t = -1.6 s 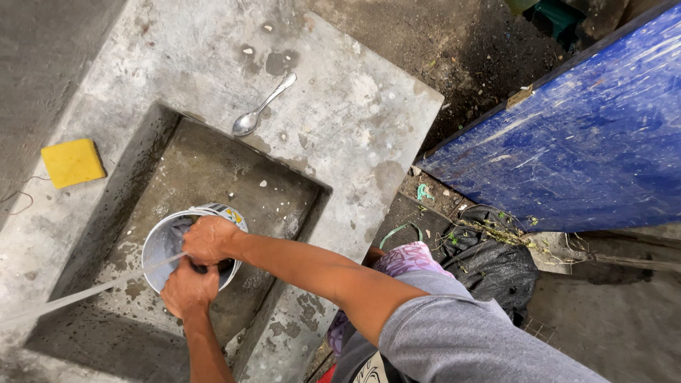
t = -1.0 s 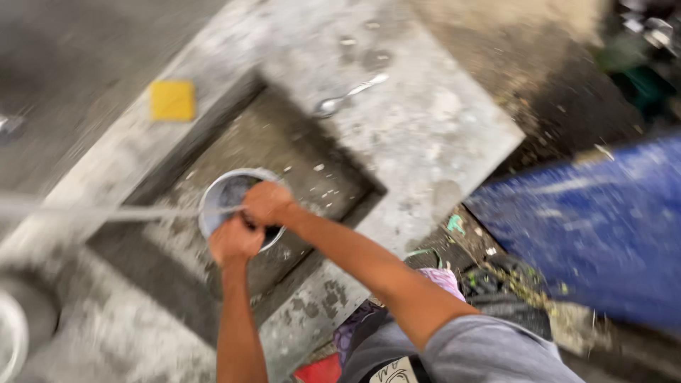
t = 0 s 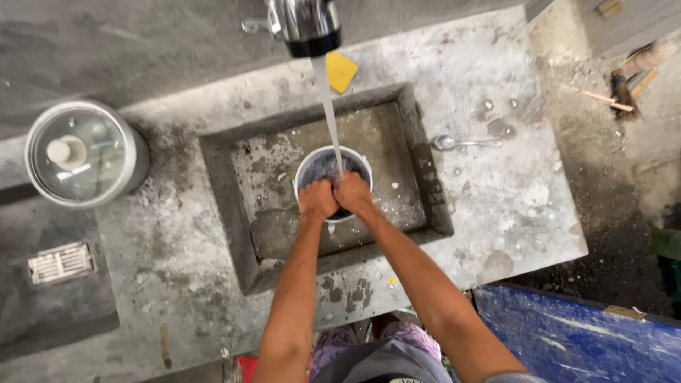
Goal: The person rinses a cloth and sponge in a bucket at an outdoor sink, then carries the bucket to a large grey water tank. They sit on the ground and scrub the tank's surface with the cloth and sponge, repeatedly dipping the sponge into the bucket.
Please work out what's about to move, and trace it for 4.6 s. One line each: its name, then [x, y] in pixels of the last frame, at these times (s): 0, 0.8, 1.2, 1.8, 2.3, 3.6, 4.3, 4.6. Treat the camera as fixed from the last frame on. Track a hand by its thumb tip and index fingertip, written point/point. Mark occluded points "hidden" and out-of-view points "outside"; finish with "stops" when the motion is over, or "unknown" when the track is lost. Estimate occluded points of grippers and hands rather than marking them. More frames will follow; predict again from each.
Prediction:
left hand: [345, 182]/[338, 176] [334, 132]/[334, 142] [330, 146]/[331, 142] [292, 113]/[274, 103] outside [294, 208]/[291, 200] [270, 102]/[247, 84] outside
right hand: [318, 168]/[327, 163] [332, 140]/[314, 143] [345, 145]/[336, 142] [364, 142]/[375, 150] [366, 143]/[375, 150] [537, 371]/[542, 376] [420, 214]/[416, 206] [484, 218]/[478, 212]

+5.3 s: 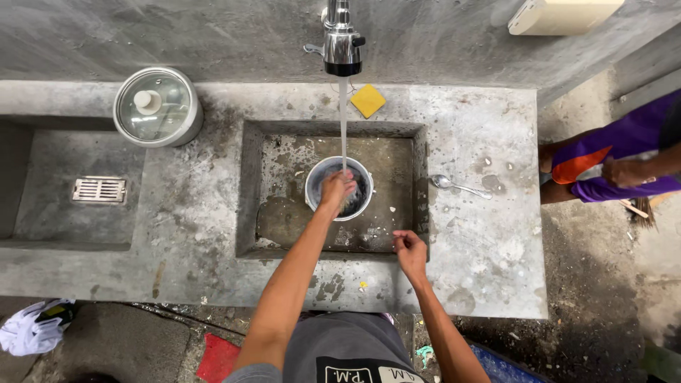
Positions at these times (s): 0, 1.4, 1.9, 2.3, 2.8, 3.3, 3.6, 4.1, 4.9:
white plastic bucket: [339, 188] [339, 188] [339, 188] [339, 189] [339, 189] [340, 188] [341, 194] [296, 239] outside
left hand: [347, 158]/[357, 156] outside [327, 77]/[321, 54] [328, 190]/[302, 184] [330, 209]/[321, 193] [357, 185]/[347, 185] [353, 179]/[342, 184] [288, 223]/[291, 232] outside
right hand: [393, 223]/[388, 219] [365, 198]/[352, 194] [366, 213]/[359, 213] [396, 224]/[387, 220] [509, 283]/[502, 279] outside outside [437, 336]/[428, 340] [249, 355]/[262, 354]

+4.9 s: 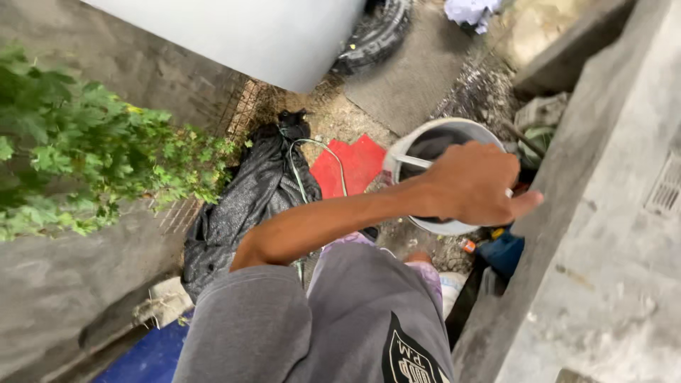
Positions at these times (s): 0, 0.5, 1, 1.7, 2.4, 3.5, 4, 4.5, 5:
white plastic bucket: [447, 177] [389, 52] outside outside outside outside outside stops
left hand: [539, 203]/[489, 198] [432, 27]/[412, 51] outside outside outside outside outside outside outside
right hand: [441, 314]/[430, 315] [480, 236]/[474, 242] [564, 92]/[551, 100] outside outside outside outside outside outside

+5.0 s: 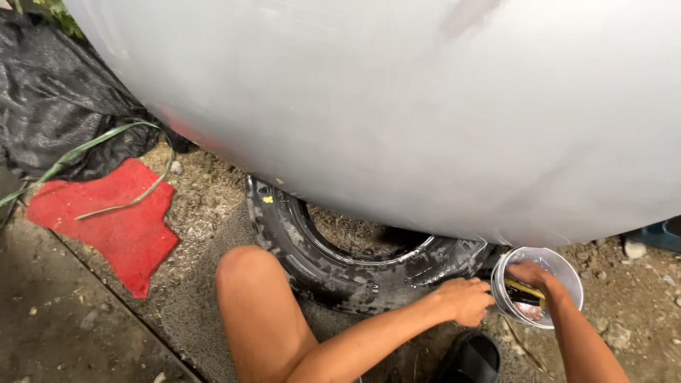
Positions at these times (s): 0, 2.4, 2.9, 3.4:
grey cloth: [529, 266] [448, 143] [400, 130] [348, 117]
left hand: [480, 316]/[490, 307] [376, 150]/[359, 109] [381, 148]/[365, 106] [338, 145]/[320, 120]
right hand: [497, 275]/[515, 259] [429, 172]/[434, 151] unknown

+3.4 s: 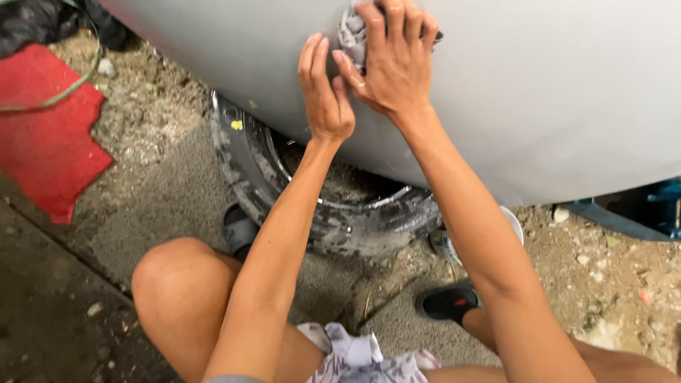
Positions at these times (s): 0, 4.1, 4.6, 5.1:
grey cloth: [364, 34] [374, 169] [408, 202] [485, 200]
left hand: [340, 69]/[324, 32] [372, 155]/[361, 169] [419, 175]/[420, 178] [389, 177]/[369, 152]
right hand: [343, 48]/[364, 2] [552, 89]/[565, 74] [481, 164]/[486, 164] [483, 204]/[481, 197]

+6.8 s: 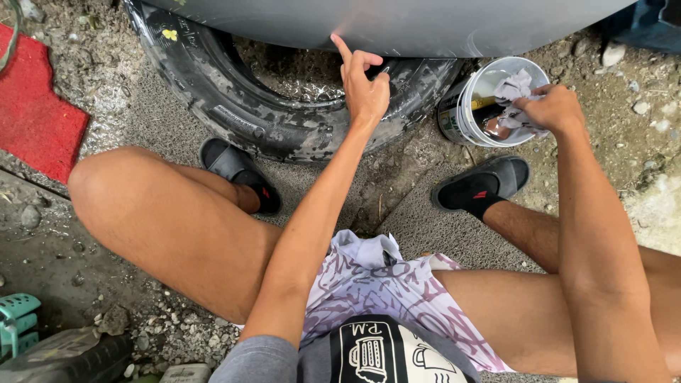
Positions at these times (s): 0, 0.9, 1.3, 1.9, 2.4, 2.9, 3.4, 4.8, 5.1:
grey cloth: [517, 100] [511, 102] [509, 103] [503, 109] [530, 98] [507, 80] stops
black sanding sponge: [487, 113] [487, 113] [487, 113] [487, 113] [487, 113] [487, 113] [504, 98] [454, 90] [425, 80]
left hand: [381, 74]/[379, 62] [383, 54]/outside [391, 87]/[395, 37] [379, 79]/[391, 26] [377, 75]/[395, 15] [380, 90]/[394, 34] [392, 96]/[398, 54] [438, 86]/[432, 72] [413, 71]/[406, 64]
right hand: [514, 104]/[535, 95] [512, 109]/[533, 99] [511, 108]/[534, 99] [508, 108]/[529, 99] [532, 93]/[553, 85] [495, 102]/[508, 109] [505, 80]/[507, 85] [454, 79]/[445, 69] [432, 67]/[426, 68]

